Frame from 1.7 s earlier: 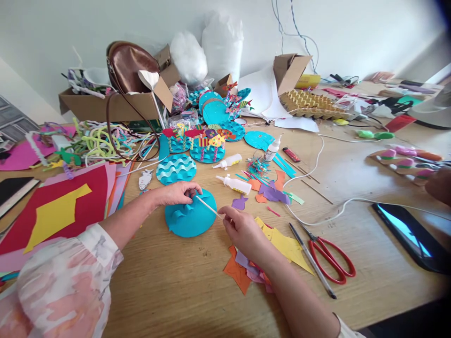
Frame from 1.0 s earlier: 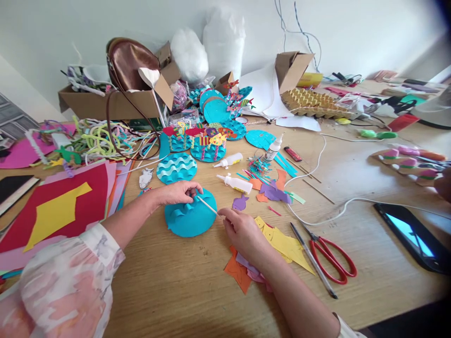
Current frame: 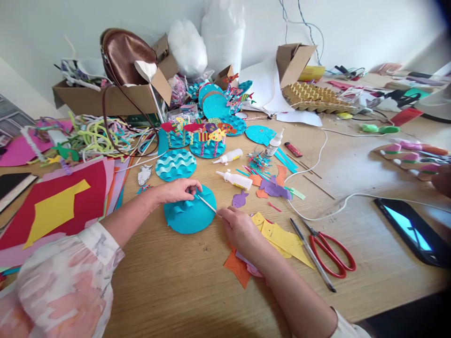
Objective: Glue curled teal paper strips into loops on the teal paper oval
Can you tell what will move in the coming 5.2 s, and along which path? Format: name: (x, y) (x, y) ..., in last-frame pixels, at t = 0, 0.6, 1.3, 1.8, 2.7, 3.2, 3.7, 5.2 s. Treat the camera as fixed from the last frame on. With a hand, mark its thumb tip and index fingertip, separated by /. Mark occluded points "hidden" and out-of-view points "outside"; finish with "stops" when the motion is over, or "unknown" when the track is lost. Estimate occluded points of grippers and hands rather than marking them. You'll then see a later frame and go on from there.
thin wooden stick: (209, 206) (209, 207) (219, 202) (219, 203) (217, 201) stops
right hand: (225, 218)/(216, 220) (226, 219)/(215, 217) (233, 213)/(222, 210) (233, 213)/(223, 211) (231, 215)/(221, 212) (229, 215)/(219, 211) (228, 214)/(219, 212) (229, 210)/(218, 206)

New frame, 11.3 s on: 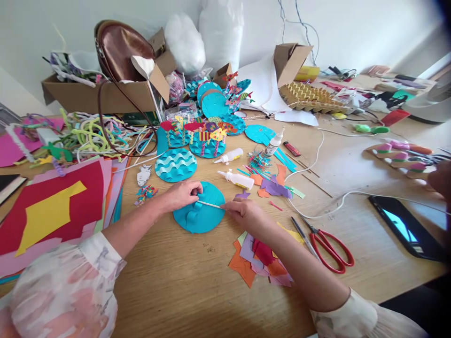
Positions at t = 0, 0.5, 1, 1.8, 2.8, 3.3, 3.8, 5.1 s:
thin wooden stick: (214, 206) (213, 204) (216, 206) (215, 204) (218, 199) (219, 197) (216, 199) (221, 204)

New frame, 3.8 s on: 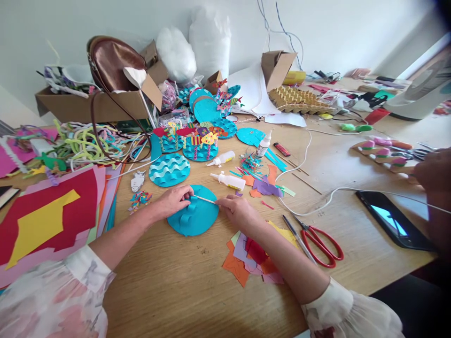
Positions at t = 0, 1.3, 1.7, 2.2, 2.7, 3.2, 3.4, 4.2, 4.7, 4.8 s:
thin wooden stick: (209, 201) (214, 206) (206, 218) (205, 221) (203, 218) (204, 217) (204, 217) (200, 230) (230, 215) (231, 212)
left hand: (187, 202)/(192, 199) (185, 201)/(190, 199) (181, 204)/(186, 205) (180, 224)/(186, 217) (176, 220)/(188, 217) (181, 223)/(189, 216) (181, 223)/(188, 215) (178, 224)/(187, 215) (173, 204)/(181, 201) (174, 197)/(183, 193)
right hand: (222, 205)/(213, 204) (229, 211)/(218, 210) (222, 224)/(210, 222) (222, 226)/(208, 224) (221, 224)/(209, 224) (221, 225)/(209, 223) (222, 224)/(208, 221) (222, 237)/(205, 234) (240, 228)/(232, 223) (238, 225)/(232, 221)

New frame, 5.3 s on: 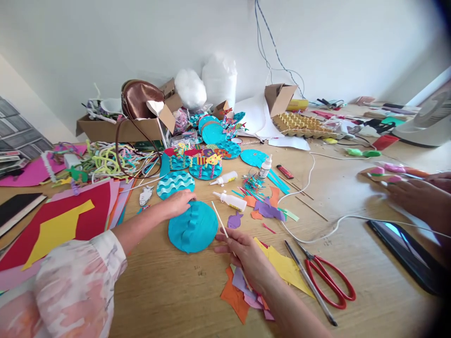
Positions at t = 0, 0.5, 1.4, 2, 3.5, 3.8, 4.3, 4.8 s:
teal paper oval: (193, 226) (186, 240) (189, 252) stops
thin wooden stick: (223, 228) (217, 238) (212, 226) (205, 221) (204, 222) (206, 218) (230, 204) (273, 205)
wavy teal paper strip: (190, 226) (183, 239) (188, 251) stops
left hand: (187, 205)/(196, 203) (178, 211)/(186, 210) (180, 218)/(185, 219) (168, 230)/(183, 227) (172, 226)/(185, 220) (169, 235)/(180, 235) (167, 220)/(162, 228) unknown
right hand: (224, 236)/(215, 231) (219, 249)/(208, 243) (226, 235)/(213, 233) (211, 231)/(206, 228) (211, 231)/(203, 227) (212, 223)/(207, 225) (242, 210)/(235, 210) (273, 211)/(271, 208)

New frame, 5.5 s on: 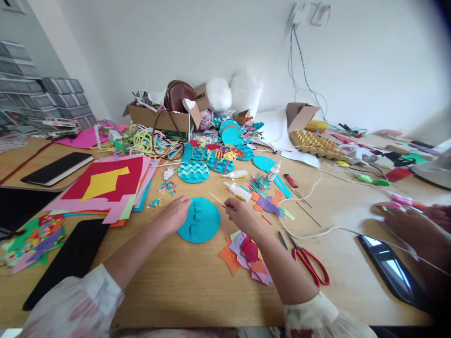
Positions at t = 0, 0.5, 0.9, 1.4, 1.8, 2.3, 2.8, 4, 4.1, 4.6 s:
thin wooden stick: (221, 203) (223, 202) (214, 205) (239, 219) (237, 231) (236, 233) stops
left hand: (186, 209)/(194, 208) (184, 205)/(194, 198) (181, 244)/(180, 211) (181, 226)/(192, 217) (208, 248)/(217, 240) (203, 241)/(214, 240) (203, 242)/(215, 238) stops
right hand: (230, 209)/(223, 210) (230, 208)/(224, 207) (221, 214)/(217, 213) (246, 228)/(242, 230) (245, 234)/(236, 235) (244, 237)/(231, 233) (244, 239)/(230, 233) (244, 238)/(231, 236) stops

